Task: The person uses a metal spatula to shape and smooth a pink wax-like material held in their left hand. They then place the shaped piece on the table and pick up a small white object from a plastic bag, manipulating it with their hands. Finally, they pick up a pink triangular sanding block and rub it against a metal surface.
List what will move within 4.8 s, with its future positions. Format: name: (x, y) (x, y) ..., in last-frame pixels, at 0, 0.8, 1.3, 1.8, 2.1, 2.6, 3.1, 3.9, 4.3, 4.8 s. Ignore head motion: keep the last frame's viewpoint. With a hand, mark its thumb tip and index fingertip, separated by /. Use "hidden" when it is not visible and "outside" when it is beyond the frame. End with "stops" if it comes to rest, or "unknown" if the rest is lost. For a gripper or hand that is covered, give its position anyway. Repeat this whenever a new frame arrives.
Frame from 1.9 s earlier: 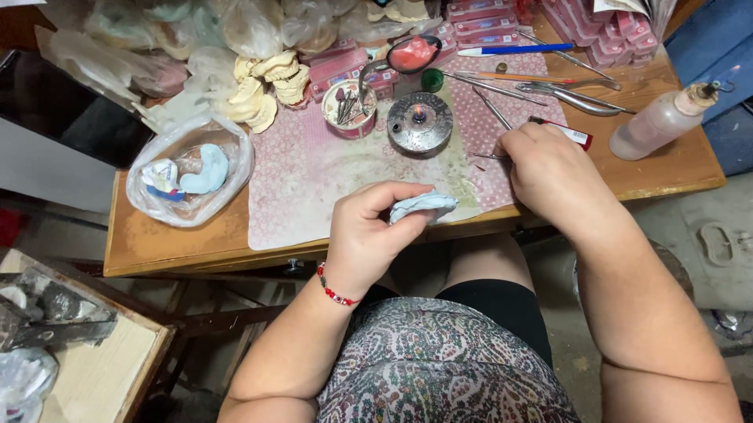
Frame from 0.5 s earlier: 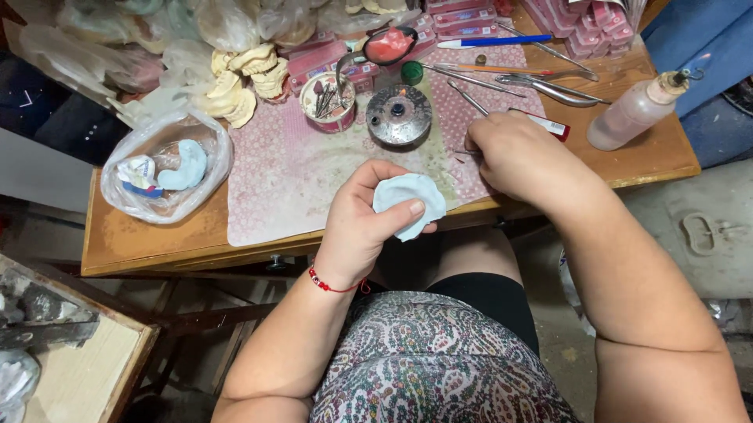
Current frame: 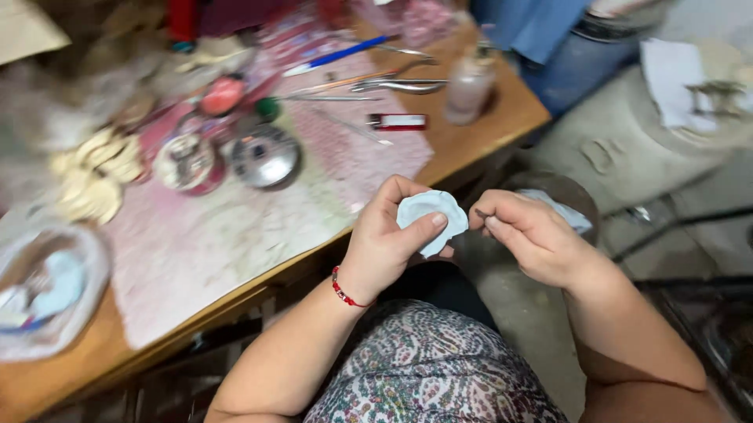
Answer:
light blue dental cast: (432, 220) (558, 217) (549, 208) (560, 232) (561, 235) (548, 213) (465, 218) (255, 223) (243, 224) (256, 225)
flat metal spatula knife: (484, 217) (658, 199) (651, 199) (646, 200) (640, 208) hidden hidden (200, 190) stops
pink trapezoid wax plate: hidden hidden hidden hidden hidden hidden hidden (212, 9) (219, 11) (211, 101)
left hand: (446, 219)/(436, 199) (579, 216)/(568, 202) (564, 204)/(551, 198) (582, 225)/(583, 213) (587, 230)/(585, 220) (562, 206)/(558, 200) (479, 261)/(467, 181) (270, 262)/(223, 198) (242, 255)/(212, 212) (263, 264)/(225, 205)
right hand: (487, 217)/(473, 231) (573, 230)/(592, 245) (556, 222)/(566, 249) (574, 269)/(609, 234) (568, 278)/(603, 242) (561, 239)/(562, 243) (575, 223)/(555, 179) (288, 54)/(307, 69) (249, 31)/(237, 7) outside

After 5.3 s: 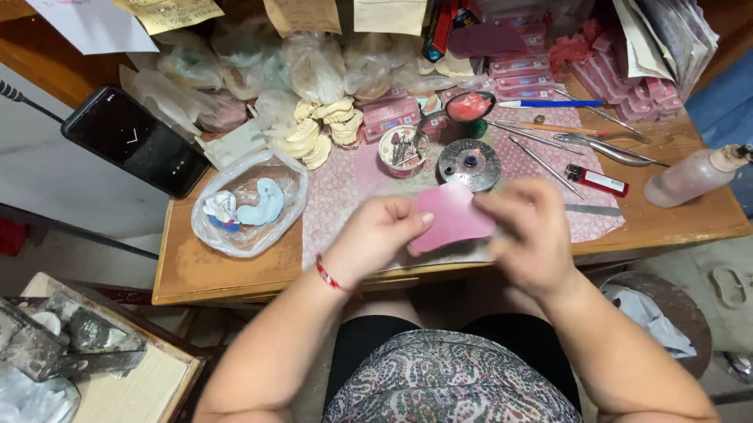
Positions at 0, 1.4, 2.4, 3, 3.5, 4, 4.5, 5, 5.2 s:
pink trapezoid wax plate: (451, 217) (475, 159) (456, 155) (484, 160) (473, 165) (496, 149) (458, 168) (476, 155) (501, 136)
left hand: (430, 219)/(429, 234) (422, 166)/(405, 107) (431, 161)/(433, 181) (443, 164)/(455, 155) (427, 151)/(403, 160) (423, 152)/(418, 161) (427, 162)/(430, 182) (440, 170)/(449, 165) (443, 167)/(419, 152)
right hand: (491, 259)/(480, 192) (501, 163)/(515, 167) (511, 155)/(516, 156) (527, 154)/(506, 149) (493, 164)/(507, 154) (518, 152)/(530, 144) (510, 155)/(522, 153) (509, 164)/(513, 157) (528, 150)/(547, 143)

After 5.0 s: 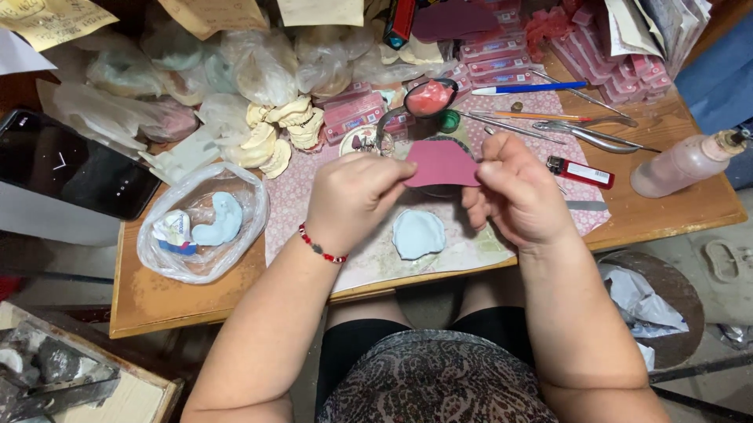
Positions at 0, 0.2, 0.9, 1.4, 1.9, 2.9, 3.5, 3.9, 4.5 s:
pink trapezoid wax plate: (442, 163) (473, 136) (467, 142) (422, 162) (442, 171) (479, 150) (423, 169) (436, 165) (438, 176)
left hand: (407, 178)/(416, 173) (410, 175)/(381, 161) (394, 155)/(371, 175) (397, 166)/(398, 187) (401, 169)/(411, 163) (397, 164)/(378, 160) (395, 161)/(399, 179) (410, 171)/(410, 163) (396, 170)/(376, 159)
right hand: (483, 166)/(488, 156) (505, 147)/(525, 138) (498, 152)/(514, 143) (489, 152)/(507, 149) (496, 155)/(487, 150) (509, 145)/(530, 137) (480, 158)/(498, 152) (494, 154)/(489, 154) (467, 179)/(485, 162)

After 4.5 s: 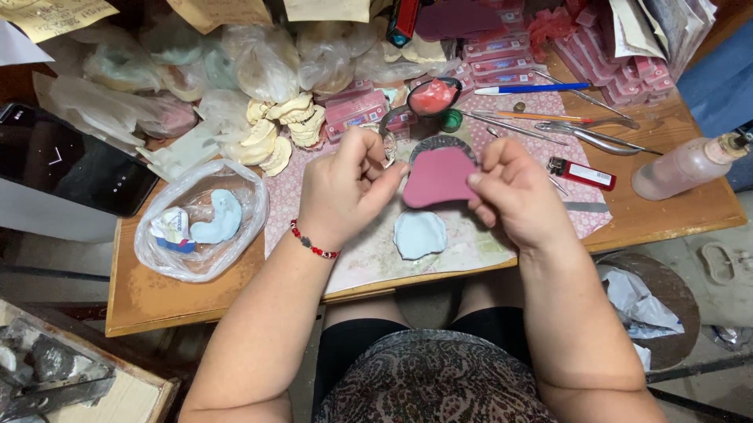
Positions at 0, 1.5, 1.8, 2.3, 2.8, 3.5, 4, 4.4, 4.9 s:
pink trapezoid wax plate: (440, 176) (449, 158) (461, 161) (473, 154) (437, 190) (437, 170) (477, 139) (475, 141) (440, 169)
left hand: (399, 170)/(379, 159) (409, 167)/(408, 160) (408, 178)/(398, 166) (399, 165)/(377, 168) (409, 172)/(411, 188) (405, 169)/(407, 166) (413, 181)/(395, 164) (396, 162)/(378, 154) (410, 175)/(413, 191)
right hand: (469, 180)/(488, 163) (502, 152)/(490, 154) (493, 154)/(511, 144) (505, 148)/(524, 140) (468, 176)/(487, 162) (489, 158)/(492, 159) (506, 151)/(523, 143) (503, 152)/(518, 146) (465, 181)/(482, 168)

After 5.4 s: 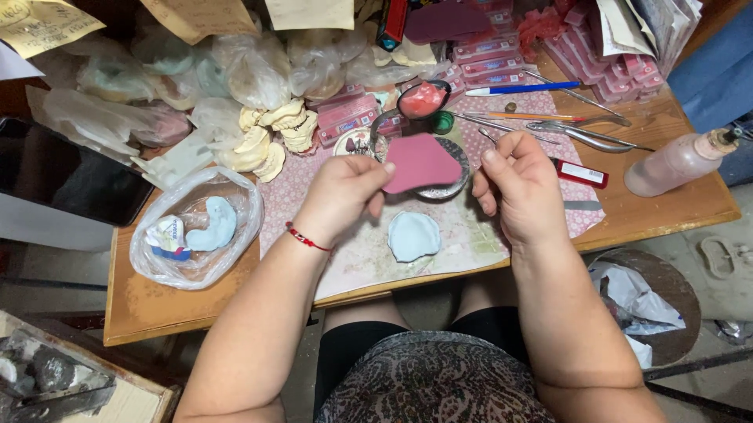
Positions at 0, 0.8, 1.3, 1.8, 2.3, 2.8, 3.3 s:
pink trapezoid wax plate: (420, 163) (442, 172) (446, 165) (413, 172) (435, 168) (456, 152) (431, 178)
left hand: (390, 169)/(395, 187) (384, 164)/(368, 158) (390, 162)/(381, 181) (384, 167)/(390, 179) (397, 174)/(397, 170) (396, 174)/(369, 157) (388, 165)/(364, 155)
right hand: (487, 151)/(499, 152) (468, 171)/(486, 150) (472, 165)/(489, 151) (473, 161)/(490, 152) (485, 161)/(484, 157) (487, 159)/(506, 149) (464, 180)/(483, 168)

